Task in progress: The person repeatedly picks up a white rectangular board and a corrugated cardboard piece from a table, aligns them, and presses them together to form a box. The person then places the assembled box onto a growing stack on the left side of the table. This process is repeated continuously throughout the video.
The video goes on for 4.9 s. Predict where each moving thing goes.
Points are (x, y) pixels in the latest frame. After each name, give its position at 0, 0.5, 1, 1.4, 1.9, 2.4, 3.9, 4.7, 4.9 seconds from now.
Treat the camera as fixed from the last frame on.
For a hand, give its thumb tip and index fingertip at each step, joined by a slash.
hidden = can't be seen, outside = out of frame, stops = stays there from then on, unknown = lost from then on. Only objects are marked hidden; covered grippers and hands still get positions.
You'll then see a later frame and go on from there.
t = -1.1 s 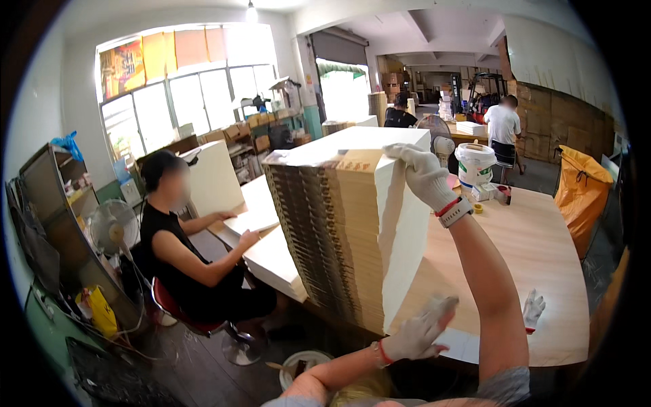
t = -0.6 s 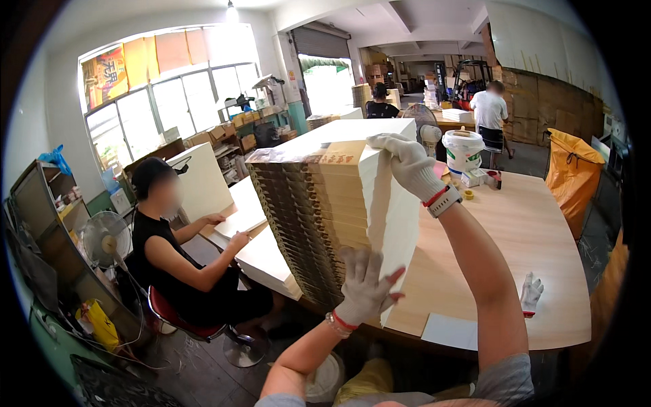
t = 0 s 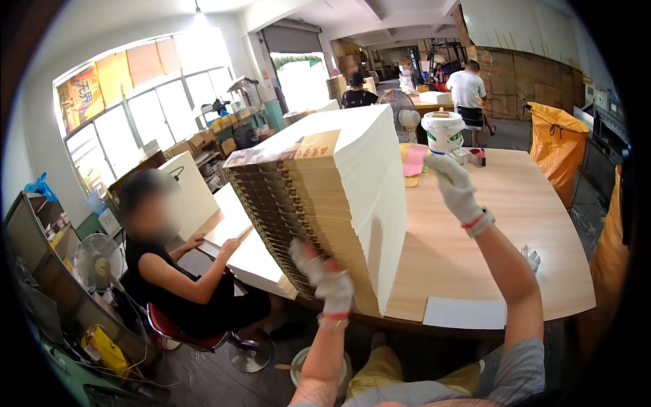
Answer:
left hand: (355, 271)/(334, 254) (370, 284)/(352, 278) (374, 299)/(345, 290) (335, 290)/(313, 280) (309, 268)/(287, 254) (310, 256)/(281, 239) (335, 239)/(295, 214) (309, 228)/(276, 215) (297, 224)/(268, 215)
right hand: (439, 174)/(429, 161) (528, 267)/(524, 256) (525, 287)/(524, 275) (532, 285)/(530, 274) (522, 280)/(519, 270) (519, 274)/(515, 263) (518, 285)/(515, 274) stops

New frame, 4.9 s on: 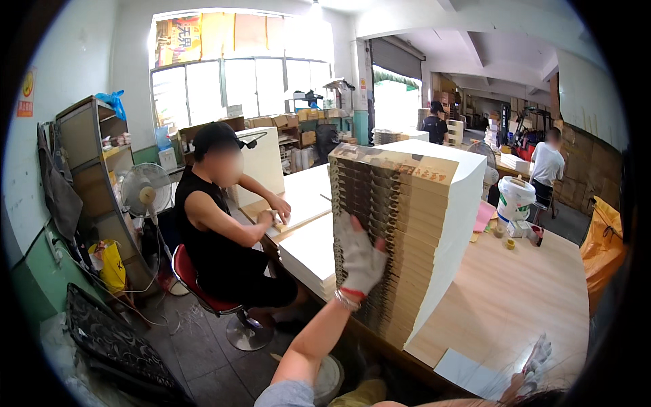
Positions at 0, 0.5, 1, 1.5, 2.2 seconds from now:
left hand: (370, 234)/(348, 215) (405, 269)/(375, 239) (359, 205)/(332, 193) (366, 184)/(342, 165) (340, 237)/(326, 224)

